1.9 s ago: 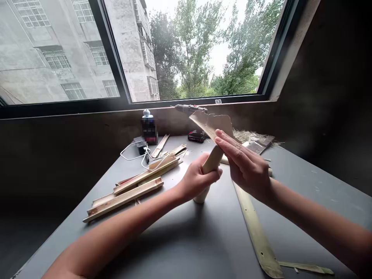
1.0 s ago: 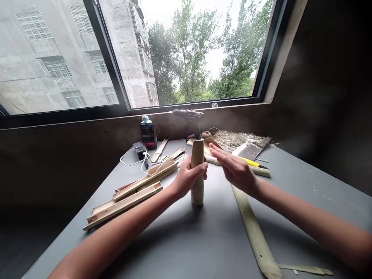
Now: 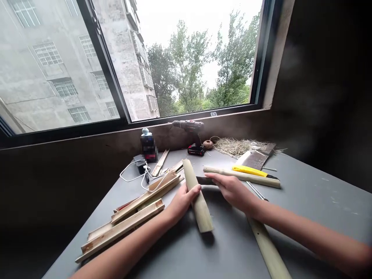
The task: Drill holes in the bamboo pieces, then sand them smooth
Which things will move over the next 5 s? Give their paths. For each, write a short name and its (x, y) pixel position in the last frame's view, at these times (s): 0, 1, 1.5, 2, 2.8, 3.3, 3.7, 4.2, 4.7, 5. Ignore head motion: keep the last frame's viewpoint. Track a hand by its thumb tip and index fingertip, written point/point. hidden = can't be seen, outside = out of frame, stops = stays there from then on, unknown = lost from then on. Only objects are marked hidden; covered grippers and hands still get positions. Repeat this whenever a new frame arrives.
short bamboo tube with slanted cut end: (198, 197) (196, 205) (189, 217) (191, 218) (195, 212) (191, 235) (195, 217) (194, 225) (198, 211) (198, 210)
torn sheet of sandpaper: (208, 181) (215, 168) (202, 185) (208, 181) (204, 178) (189, 207) (197, 190) (195, 199) (203, 179) (204, 180)
left hand: (200, 183)/(199, 186) (190, 206)/(186, 215) (192, 227)/(187, 218) (188, 233)/(181, 219) (183, 226)/(172, 247) (184, 232)/(177, 244) (183, 230)/(174, 242) (183, 233)/(175, 245) (185, 228)/(175, 242) (186, 228)/(175, 240)
right hand: (214, 181)/(201, 173) (221, 170)/(212, 166) (208, 201)/(191, 198) (214, 191)/(198, 185) (208, 196)/(194, 195) (203, 213)/(186, 215) (204, 203)/(191, 205) (203, 204)/(190, 207) (205, 197)/(193, 195) (206, 194)/(194, 193)

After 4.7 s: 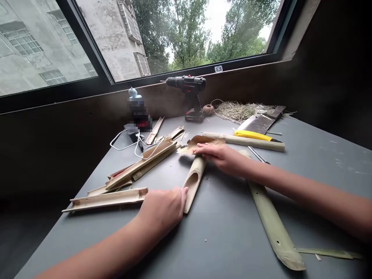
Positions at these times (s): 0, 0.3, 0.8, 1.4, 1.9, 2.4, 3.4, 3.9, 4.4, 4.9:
short bamboo tube with slanted cut end: (194, 177) (195, 177) (189, 171) (196, 172) (194, 188) (197, 176) (198, 177) (197, 171) (188, 185) (198, 176)
torn sheet of sandpaper: (201, 146) (202, 147) (202, 149) (206, 146) (192, 167) (208, 149) (205, 153) (212, 144) (192, 162) (208, 149)
left hand: (181, 193)/(171, 204) (182, 193)/(171, 203) (186, 194)/(173, 177) (178, 195)/(191, 187) (189, 205)/(198, 195) (188, 205)/(199, 198) (188, 191)/(191, 174) (186, 193)/(180, 178) (186, 177)/(183, 194) (193, 193)/(191, 197)
right hand: (202, 164)/(189, 163) (204, 161)/(190, 161) (203, 160)/(192, 156) (209, 154)/(197, 148) (204, 173)/(190, 172) (213, 167)/(198, 165) (216, 167)/(199, 164) (217, 164)/(200, 161) (209, 176)/(188, 170) (216, 164)/(200, 160)

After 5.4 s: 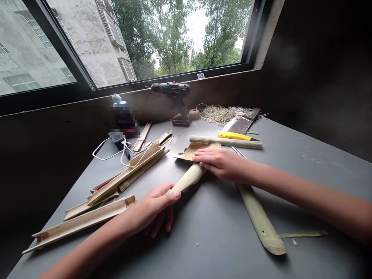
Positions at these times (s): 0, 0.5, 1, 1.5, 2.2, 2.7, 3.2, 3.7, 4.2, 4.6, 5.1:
short bamboo tube with slanted cut end: (189, 177) (187, 188) (192, 180) (189, 184) (189, 184) (198, 167) (200, 160) (199, 160) (168, 168) (169, 158) (174, 176)
torn sheet of sandpaper: (198, 152) (183, 174) (197, 156) (192, 161) (195, 157) (190, 155) (216, 139) (212, 139) (207, 141) stops
left hand: (182, 192)/(182, 199) (183, 194)/(182, 196) (185, 192)/(184, 193) (182, 191)/(183, 194) (180, 186)/(177, 207) (183, 191)/(176, 206) (190, 151)/(205, 141) (191, 160)/(203, 151) (183, 152)/(172, 147) (181, 140)/(174, 130) (170, 137)/(167, 139)
right hand: (199, 171)/(189, 169) (197, 188)/(182, 180) (194, 176)/(183, 170) (194, 181)/(181, 168) (201, 174)/(187, 164) (199, 171)/(187, 169) (226, 140)/(228, 146) (217, 148)/(210, 144) (219, 148)/(207, 141) stops

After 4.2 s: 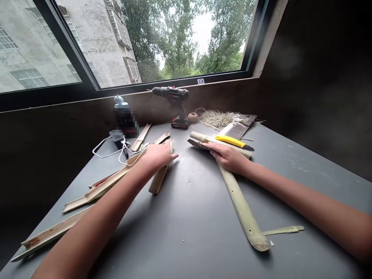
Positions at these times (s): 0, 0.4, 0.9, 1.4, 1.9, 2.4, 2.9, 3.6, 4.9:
short bamboo tube with slanted cut end: (162, 169) (162, 160) (166, 176) (166, 176) (166, 176) (166, 176) (165, 175) (152, 180) (172, 198)
torn sheet of sandpaper: (201, 145) (201, 146) (201, 146) (182, 154) (182, 154) (182, 153) (185, 153) (183, 155) (188, 164)
left hand: (178, 154)/(169, 149) (176, 143)/(171, 133) (167, 139)/(164, 141) (126, 128)/(122, 127) (125, 126)/(120, 126) (124, 125)/(121, 127) (162, 197)/(167, 179) (150, 196)/(146, 183) (165, 219)/(164, 212)
right hand: (211, 152)/(201, 145) (212, 153)/(201, 145) (213, 152)/(201, 146) (194, 168)/(175, 164) (193, 169)/(174, 163) (193, 167)/(175, 163) (198, 165)/(178, 159) (197, 167)/(176, 163) (188, 178)/(176, 173)

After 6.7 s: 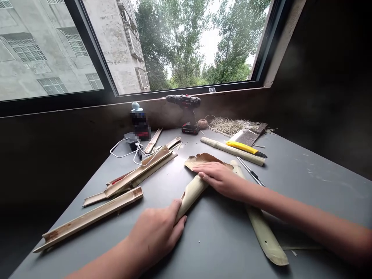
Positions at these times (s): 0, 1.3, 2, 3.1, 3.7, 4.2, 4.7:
short bamboo tube with slanted cut end: (191, 195) (186, 197) (189, 201) (190, 208) (190, 193) (191, 197) (188, 196)
torn sheet of sandpaper: (206, 164) (201, 165) (199, 169) (193, 186) (211, 164) (208, 164) (203, 165)
left hand: (179, 218)/(179, 211) (181, 209)/(167, 215) (177, 210)/(165, 223) (179, 211)/(171, 223) (177, 196)/(175, 232) (181, 202)/(178, 190) (189, 207)/(188, 212)
right hand: (198, 177)/(189, 174) (195, 185)/(185, 179) (196, 188)/(184, 182) (198, 206)/(182, 196) (205, 183)/(191, 176) (204, 176)/(193, 169) (203, 184)/(190, 178)

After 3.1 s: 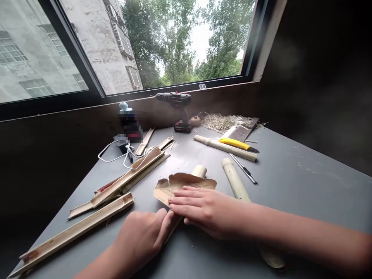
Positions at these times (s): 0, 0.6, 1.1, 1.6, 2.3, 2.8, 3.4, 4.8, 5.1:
short bamboo tube with slanted cut end: (181, 211) (180, 197) (181, 200) (178, 200) (180, 201) (182, 204) (179, 210) (186, 202) (188, 207)
torn sheet of sandpaper: (183, 189) (200, 164) (198, 164) (193, 165) (192, 166) (197, 167) (182, 189) (199, 168) (188, 189)
left hand: (169, 216)/(162, 228) (166, 200)/(164, 239) (170, 207)/(168, 193) (178, 212)/(179, 216) (181, 213)/(181, 220) (180, 221)/(179, 230) (183, 220)/(181, 225) (179, 224)/(177, 219) (179, 224)/(176, 225)
right hand: (188, 209)/(172, 200) (194, 185)/(180, 178) (194, 176)/(183, 170) (193, 186)/(180, 179) (193, 188)/(180, 182) (196, 187)/(184, 182) (183, 220)/(168, 207) (188, 178)/(181, 180) (180, 217)/(168, 202)

